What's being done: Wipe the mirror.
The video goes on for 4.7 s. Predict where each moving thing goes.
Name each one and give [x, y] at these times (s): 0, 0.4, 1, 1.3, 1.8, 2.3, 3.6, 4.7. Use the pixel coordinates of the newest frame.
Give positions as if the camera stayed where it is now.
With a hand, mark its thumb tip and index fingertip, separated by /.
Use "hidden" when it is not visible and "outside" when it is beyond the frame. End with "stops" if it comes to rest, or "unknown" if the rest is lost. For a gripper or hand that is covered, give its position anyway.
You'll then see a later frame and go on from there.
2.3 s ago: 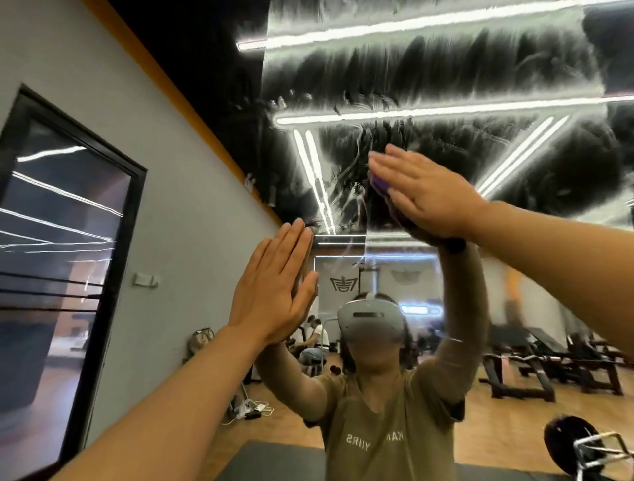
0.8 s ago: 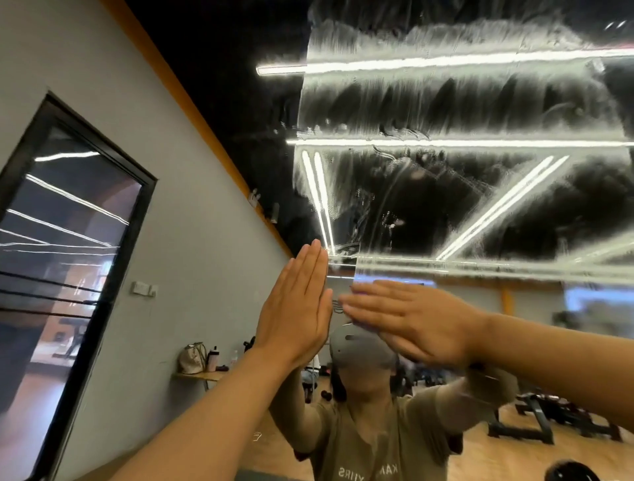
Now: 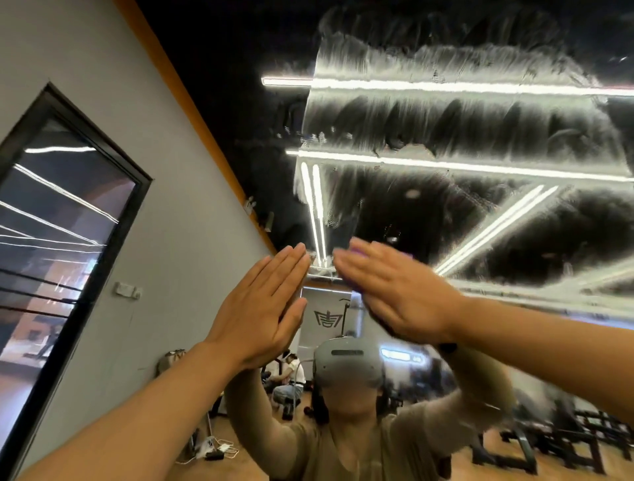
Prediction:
purple cleaning cloth: [374, 265] [393, 222] [378, 317] [384, 314] [382, 279] [365, 278] [367, 309] [314, 181]
left hand: [304, 295]/[307, 251] [297, 297]/[297, 253] [297, 299]/[296, 254] [296, 297]/[295, 253] [297, 295]/[298, 252] [261, 276]/[276, 239] [281, 264]/[288, 225] [259, 252]/[267, 219]
right hand: [362, 296]/[337, 260] [396, 232]/[383, 196] [372, 340]/[352, 298] [369, 344]/[356, 301] [364, 301]/[361, 258] [351, 288]/[368, 250] [356, 331]/[365, 286] [303, 194]/[303, 169]

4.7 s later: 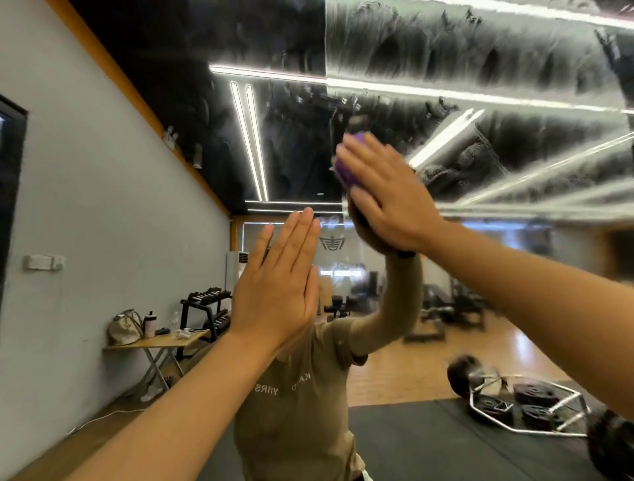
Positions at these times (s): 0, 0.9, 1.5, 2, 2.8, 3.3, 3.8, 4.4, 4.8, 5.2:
purple cleaning cloth: [361, 167] [374, 230] [374, 260] [369, 435] [371, 461] [426, 311] outside [484, 433] [508, 376] [545, 411]
left hand: [314, 262]/[310, 217] [308, 266]/[309, 219] [310, 350]/[299, 298] [318, 376]/[298, 328] [321, 398]/[301, 348] [350, 428]/[328, 373] [382, 437]/[361, 383] [416, 423]/[394, 372] [422, 423]/[403, 368] [455, 421]/[430, 366]
right hand: [352, 185]/[340, 148] [369, 253]/[360, 214] [371, 285]/[353, 247] outside/[339, 453] outside [423, 335]/[407, 296] outside outside/[463, 438] [517, 404]/[486, 367] [544, 452]/[520, 410]

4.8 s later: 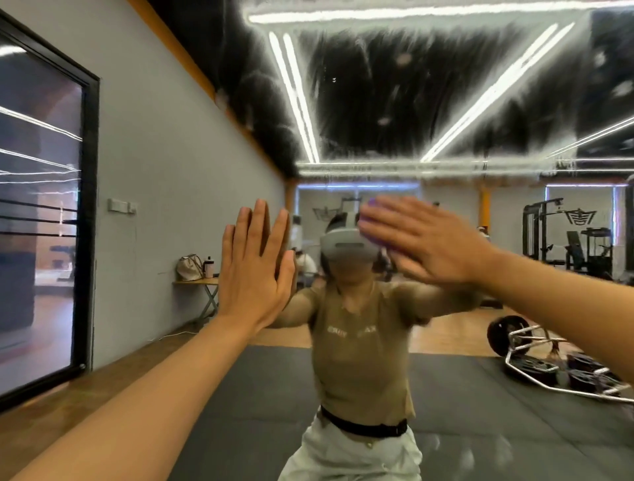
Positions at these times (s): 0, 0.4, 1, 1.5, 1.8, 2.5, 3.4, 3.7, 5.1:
purple cleaning cloth: [384, 221] [417, 253] [464, 170] [468, 325] [500, 191] [523, 241] [534, 300] [522, 223] [527, 318]
left hand: [290, 250]/[279, 206] [323, 253]/[304, 206] [340, 253]/[308, 207] [388, 267]/[375, 218] [392, 255]/[380, 209] [390, 239]/[378, 195] [397, 282]/[388, 235] [398, 294]/[386, 247] [393, 331]/[383, 286]
right hand: [388, 246]/[365, 214] [411, 290]/[392, 252] [462, 192]/[445, 155] [473, 361]/[437, 334] [501, 213]/[482, 176] [506, 254]/[520, 210] [513, 317]/[530, 269] [504, 236]/[528, 188] [518, 329]/[535, 290]

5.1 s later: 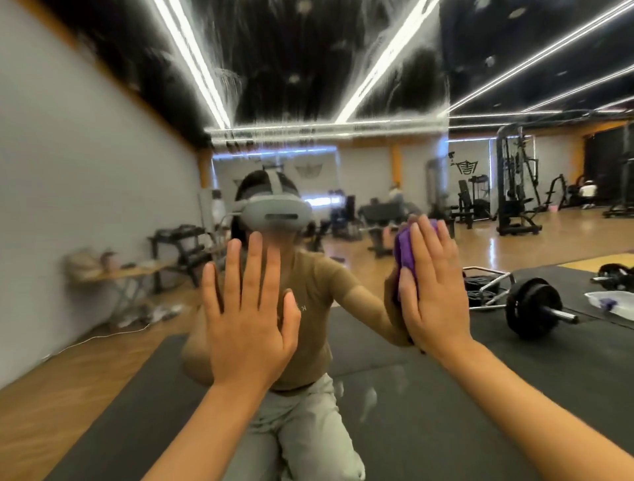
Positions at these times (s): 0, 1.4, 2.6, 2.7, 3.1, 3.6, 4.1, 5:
purple cleaning cloth: [412, 252] [369, 276] [381, 310] [376, 222] [347, 399] [334, 237] [290, 276] [247, 204]
left hand: [283, 290]/[265, 242] [284, 290]/[267, 242] [259, 318]/[254, 270] [259, 317]/[255, 269] [258, 325]/[258, 274] [220, 344]/[209, 291] [194, 357]/[179, 302] [143, 371]/[118, 310]
right hand: [405, 264]/[417, 222] [351, 292]/[366, 251] [385, 332]/[349, 307] [374, 238]/[359, 198] [360, 438]/[317, 424] [322, 261]/[321, 217] [297, 303]/[267, 271] [242, 229]/[230, 182]

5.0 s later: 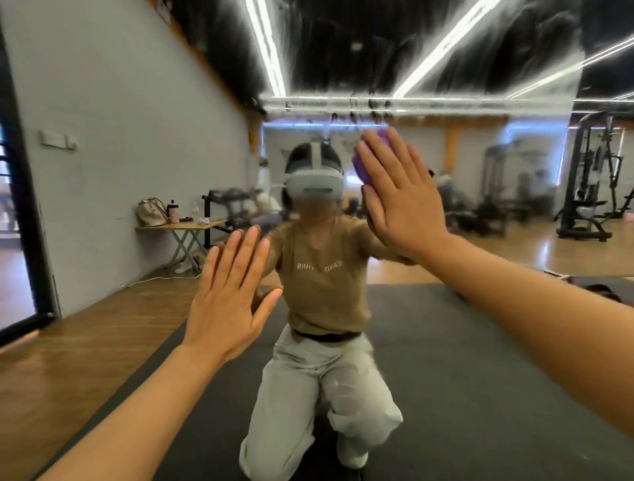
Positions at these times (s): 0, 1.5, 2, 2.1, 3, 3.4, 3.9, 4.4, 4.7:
purple cleaning cloth: [376, 160] [288, 190] [266, 345] [255, 299] [224, 147] [230, 287] [236, 230] [266, 406] [252, 319]
left hand: [276, 284]/[262, 235] [203, 288]/[190, 241] [183, 289]/[176, 247] [178, 289]/[169, 246] [176, 294]/[164, 248] [176, 293]/[164, 249] [181, 300]/[164, 256] [196, 346]/[176, 304] [199, 373]/[182, 329]
right hand: [368, 180]/[364, 139] [284, 214]/[265, 179] [279, 377]/[239, 361] [259, 323]/[229, 305] [225, 169]/[207, 132] [237, 320]/[195, 290] [236, 249]/[215, 215] [282, 443]/[234, 415] [254, 338]/[227, 311]

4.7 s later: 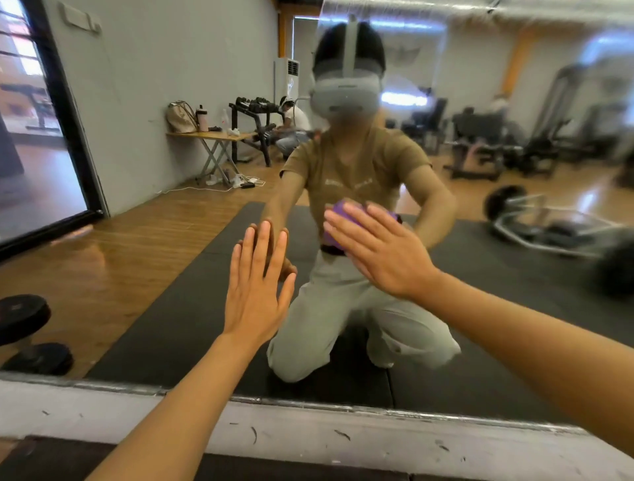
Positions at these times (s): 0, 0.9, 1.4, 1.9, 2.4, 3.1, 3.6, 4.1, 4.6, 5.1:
purple cleaning cloth: [352, 224] [410, 150] [391, 326] [511, 148] [439, 318] [409, 306] [530, 204] [508, 294] [494, 334] [613, 195]
left hand: [292, 270]/[278, 227] [308, 273]/[293, 231] [333, 274]/[314, 233] [358, 272]/[337, 231] [386, 281]/[369, 239] [373, 276]/[369, 239] [383, 279]/[368, 239] [405, 284]/[368, 238] [426, 282]/[365, 242] [426, 286]/[365, 242]
right hand: [350, 243]/[329, 213] [408, 171]/[405, 128] [408, 349]/[370, 331] [502, 166]/[522, 121] [445, 336]/[418, 320] [415, 327]/[387, 313] [515, 226]/[529, 189] [492, 306]/[484, 283] [479, 352]/[478, 324] [607, 196]/outside

